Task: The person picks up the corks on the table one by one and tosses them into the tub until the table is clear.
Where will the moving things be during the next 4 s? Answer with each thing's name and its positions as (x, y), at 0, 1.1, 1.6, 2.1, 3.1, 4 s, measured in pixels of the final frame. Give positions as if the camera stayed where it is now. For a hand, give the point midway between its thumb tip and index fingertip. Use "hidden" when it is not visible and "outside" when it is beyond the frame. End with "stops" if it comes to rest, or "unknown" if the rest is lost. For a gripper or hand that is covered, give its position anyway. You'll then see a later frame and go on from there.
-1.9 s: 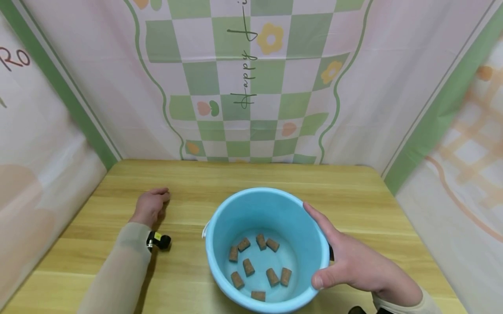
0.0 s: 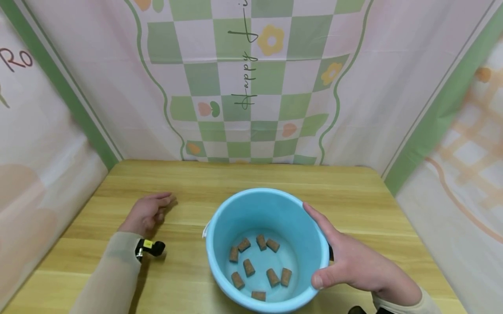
brown cork: hidden (193, 180) (204, 180) (220, 188) (247, 252) (267, 261)
left hand: (181, 196) (201, 176) (212, 177) (227, 187) (250, 204) (227, 191)

